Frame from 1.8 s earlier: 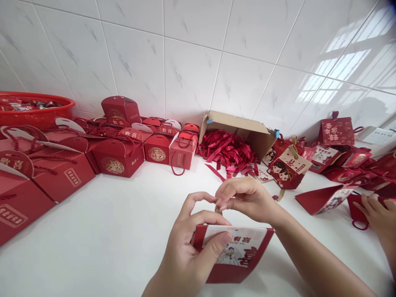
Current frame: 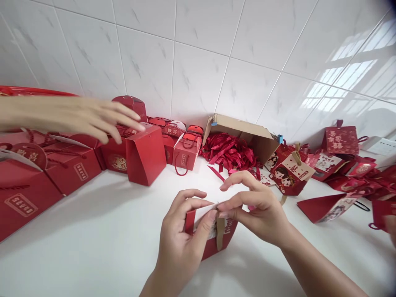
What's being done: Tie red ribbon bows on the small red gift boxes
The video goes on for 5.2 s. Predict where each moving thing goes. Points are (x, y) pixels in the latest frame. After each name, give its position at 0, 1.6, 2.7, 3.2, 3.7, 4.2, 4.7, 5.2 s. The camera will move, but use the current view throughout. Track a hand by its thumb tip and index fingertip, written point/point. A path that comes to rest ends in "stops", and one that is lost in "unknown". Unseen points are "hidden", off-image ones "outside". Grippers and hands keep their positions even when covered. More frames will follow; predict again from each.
red gift box with illustrated card: (212, 231) (223, 274) (214, 248) (213, 247) (204, 251) (206, 252) (220, 245) (208, 218)
tan handle strap: (220, 231) (208, 268) (204, 280) (205, 276) (212, 276) (210, 271) (205, 249) (205, 263)
left hand: (209, 210)/(213, 210) (198, 234)/(202, 226) unknown
right hand: (220, 212)/(220, 212) (236, 272)/(248, 250) (244, 284)/(246, 292) (239, 277)/(243, 281) (234, 270)/(242, 268) (234, 266)/(248, 267) (219, 243)/(228, 213) (224, 243)/(222, 231)

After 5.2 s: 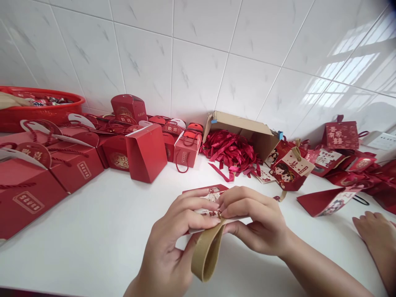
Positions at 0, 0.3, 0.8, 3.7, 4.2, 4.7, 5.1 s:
red gift box with illustrated card: (209, 210) (210, 218) (216, 217) (335, 174) stops
tan handle strap: (207, 252) (202, 237) (202, 238) hidden hidden hidden hidden
dark red flower-tipped strap: (277, 197) (277, 197) (277, 197) (277, 197) (277, 197) (257, 201) (224, 222)
tan handle strap: (283, 196) (283, 196) (283, 196) (283, 196) (283, 196) (264, 198) (220, 208)
left hand: (208, 231)/(221, 231) (208, 224)/(212, 215) (213, 224)/(205, 201) (216, 201)/(209, 194) (213, 199)/(209, 194) (212, 201)/(210, 195) (197, 189)/(197, 187)
right hand: (225, 234)/(223, 222) (219, 228)/(219, 218) (215, 228)/(214, 214) unknown

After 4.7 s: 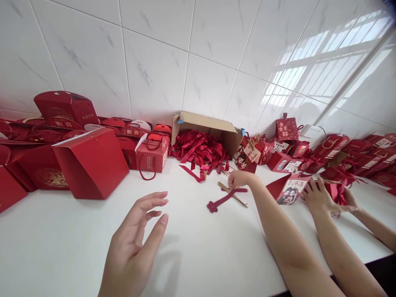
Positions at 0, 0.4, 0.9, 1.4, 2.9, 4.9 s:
plain red triangular gift box: (93, 163) (93, 163) (93, 163) (93, 163) (93, 163) (131, 183)
red handle strap: hidden (183, 185) hidden hidden hidden (237, 195)
dark red flower-tipped strap: (223, 200) (196, 225) stops
tan handle strap: (232, 194) (199, 200) stops
left hand: (168, 212)/(168, 206) (154, 201)/(159, 198) (156, 224)/(161, 223) (160, 231)/(176, 216) (159, 223)/(164, 237) (119, 175)/(90, 155)
right hand: (224, 174)/(222, 169) (187, 219)/(184, 214) (170, 225)/(167, 213) (179, 216)/(173, 218) (182, 222)/(157, 240) (233, 156)/(233, 155)

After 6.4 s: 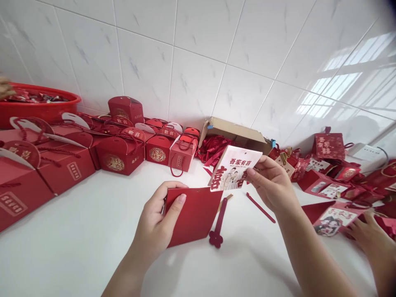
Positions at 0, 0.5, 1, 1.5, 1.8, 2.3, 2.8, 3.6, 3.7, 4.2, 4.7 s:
plain red triangular gift box: (191, 215) (187, 217) (188, 218) (192, 218) (192, 218) (196, 213) (198, 213) (235, 220) (238, 221) (239, 226) (243, 226)
white wedding couple card: (234, 168) (229, 176) (190, 212) (194, 211) (194, 211) (195, 207) (195, 207) (231, 218) (235, 220) (237, 224) (239, 225)
red handle strap: (260, 208) (260, 208) (260, 208) (260, 208) (260, 208) (260, 208) (249, 194) (252, 235) (249, 232) (243, 238) (243, 238)
left hand: (187, 194)/(184, 193) (187, 195)/(185, 194) (185, 193)/(184, 187) (194, 195)/(185, 191) (193, 196)/(183, 186) (198, 193)/(185, 191) (197, 193)/(183, 189) (230, 206)/(220, 206) (233, 209)/(224, 208) (238, 217)/(237, 215) (239, 217)/(237, 215)
right hand: (248, 167)/(248, 159) (244, 176)/(244, 167) (206, 204)/(202, 191) (208, 198)/(207, 194) (208, 197)/(204, 193) (247, 176)/(243, 175) (245, 192)/(245, 192) (264, 230)/(261, 235) (259, 230)/(255, 235) (248, 221)/(248, 226) (249, 220)/(248, 224)

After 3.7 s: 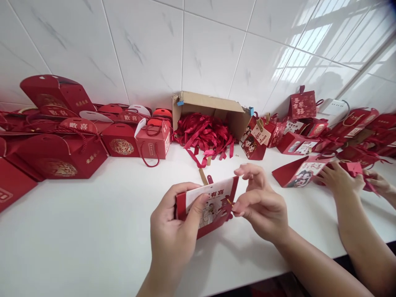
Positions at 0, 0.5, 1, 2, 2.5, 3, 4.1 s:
plain red triangular gift box: (208, 207) (211, 212) (214, 212) (242, 202) (243, 207) (233, 215) (224, 214)
white wedding couple card: (210, 203) (213, 207) (216, 207) (243, 201) (243, 209) (232, 220) (226, 218)
red handle strap: (228, 211) (221, 218) (221, 218) (221, 204) (200, 229) (215, 263) (226, 266)
left hand: (206, 192)/(198, 193) (213, 199)/(212, 197) (215, 199)/(213, 197) (210, 203)/(195, 195) unknown
right hand: (236, 208)/(232, 214) (225, 200)/(225, 205) (226, 199)/(225, 204) (243, 193)/(258, 191) (253, 235)/(264, 228) (242, 249)/(252, 248) (244, 253)/(250, 247)

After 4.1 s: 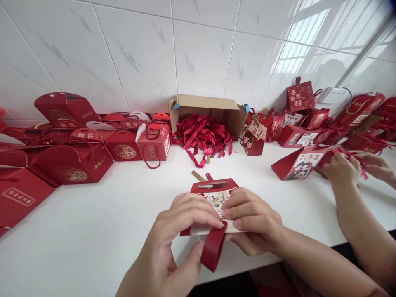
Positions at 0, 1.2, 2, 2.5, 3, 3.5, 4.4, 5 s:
plain red triangular gift box: (212, 205) (202, 197) (202, 198) (202, 199) (201, 199) (202, 199) (196, 215) (190, 200)
white wedding couple card: (213, 208) (204, 200) (204, 201) (204, 202) (203, 202) (204, 203) (196, 221) (190, 202)
red handle strap: (213, 247) (210, 234) (209, 233) (208, 233) (208, 235) (208, 237) (194, 259) (169, 220)
left hand: (207, 237)/(226, 233) (200, 220)/(219, 212) (197, 216)/(215, 216) (198, 217)/(213, 217) (197, 218)/(215, 216) (197, 220)/(215, 219) (184, 245)/(194, 258) (166, 218)/(165, 209)
right hand: (228, 236)/(232, 230) (225, 221)/(217, 222) (223, 221)/(217, 221) (220, 228)/(218, 219) (224, 218)/(218, 226) (225, 219)/(216, 229) (209, 241)/(198, 234) (202, 213)/(197, 183)

